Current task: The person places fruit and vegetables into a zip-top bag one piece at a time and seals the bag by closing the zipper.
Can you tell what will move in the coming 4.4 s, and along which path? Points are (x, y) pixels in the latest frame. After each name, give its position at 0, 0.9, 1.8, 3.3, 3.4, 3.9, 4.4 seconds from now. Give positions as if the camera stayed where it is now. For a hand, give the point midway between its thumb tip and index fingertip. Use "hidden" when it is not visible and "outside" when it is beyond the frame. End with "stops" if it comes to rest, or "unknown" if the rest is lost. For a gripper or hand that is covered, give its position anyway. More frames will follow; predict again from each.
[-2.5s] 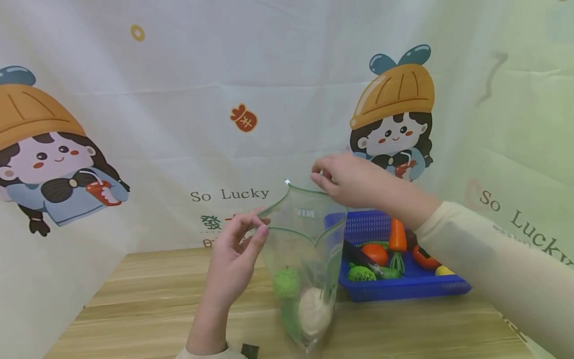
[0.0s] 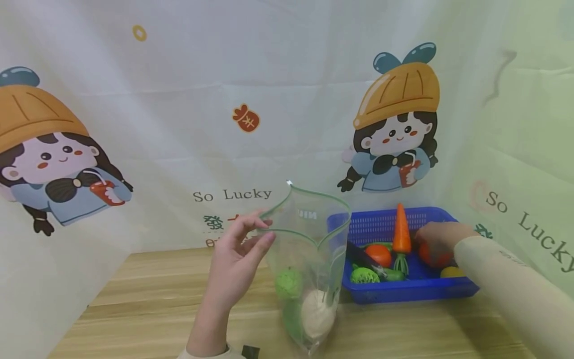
red tomato: (431, 253) (403, 194) (310, 213) (314, 275) (314, 276) (311, 275) (316, 278)
right hand: (409, 249) (382, 197) (302, 208) (357, 231) (358, 228) (362, 213) (357, 251)

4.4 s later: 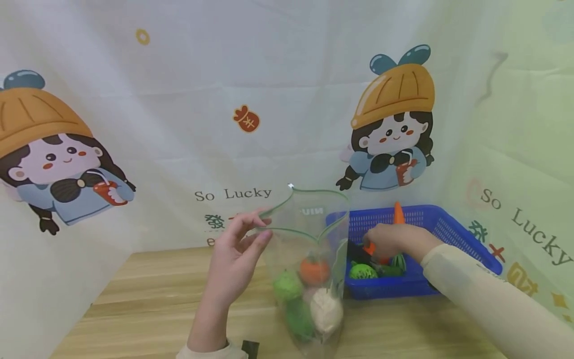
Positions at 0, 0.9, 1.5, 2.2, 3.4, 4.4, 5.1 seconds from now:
long purple eggplant: (360, 254) (367, 243) (356, 147) (322, 191) (310, 303) (304, 306) (305, 305)
right hand: (355, 248) (366, 224) (365, 137) (325, 160) (296, 275) (306, 198) (346, 210)

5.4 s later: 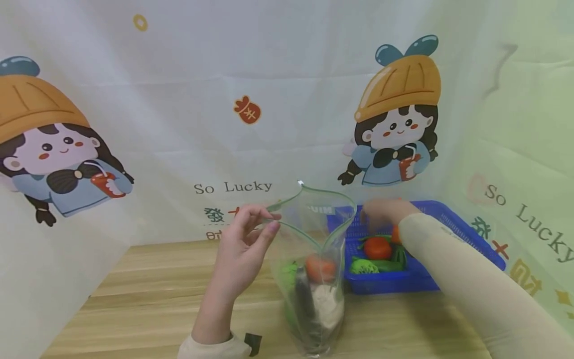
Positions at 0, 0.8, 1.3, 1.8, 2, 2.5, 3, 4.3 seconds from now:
long purple eggplant: (305, 300) (304, 300) (305, 300) (306, 299) (305, 300) (304, 302) (304, 303) (294, 304)
red tomato: (378, 249) (377, 249) (378, 246) (364, 192) (365, 160) (357, 197) (310, 224) (297, 290)
right hand: (355, 226) (361, 246) (361, 242) (345, 193) (348, 164) (351, 193) (309, 217) (342, 202)

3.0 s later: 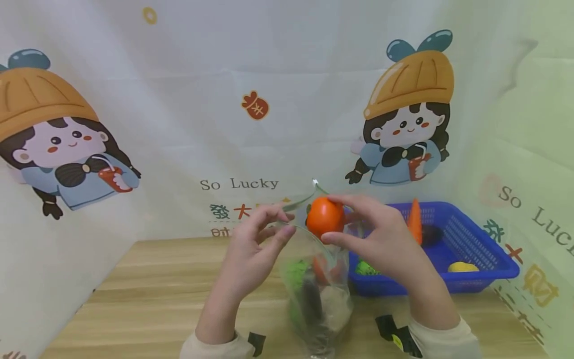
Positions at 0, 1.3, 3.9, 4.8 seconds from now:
long purple eggplant: (311, 301) (301, 303) stops
red tomato: (326, 217) (312, 286) stops
orange carrot with green top: (415, 225) hidden hidden (428, 185)
right hand: (317, 215) (351, 200) unknown

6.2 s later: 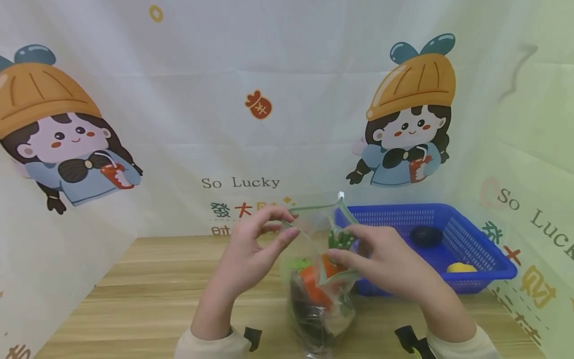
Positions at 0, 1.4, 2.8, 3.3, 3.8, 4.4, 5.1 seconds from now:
orange carrot with green top: (329, 269) (323, 312) (326, 307) stops
small green cabbage: (372, 269) (372, 269) (372, 269) (373, 265) (373, 263) (366, 182) (330, 213)
right hand: (321, 245) (313, 278) (350, 217) unknown

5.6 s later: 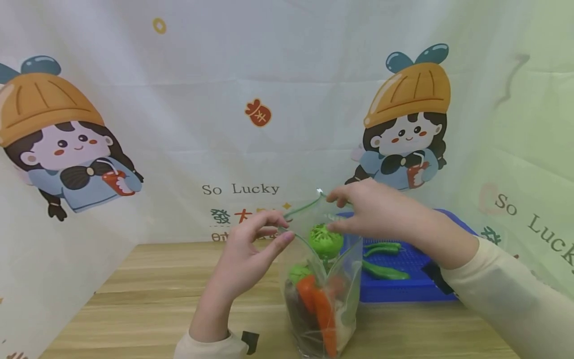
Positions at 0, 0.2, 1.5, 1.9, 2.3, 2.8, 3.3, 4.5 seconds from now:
orange carrot with green top: (325, 314) (325, 314) (327, 314) (326, 315) (326, 315) (326, 315) (327, 316) (333, 324)
small green cabbage: (326, 241) (324, 256) stops
dark avocado: (425, 241) (425, 241) hidden (424, 248) (425, 250) (419, 235) (399, 196) (314, 302)
right hand: (317, 212) (323, 200) unknown

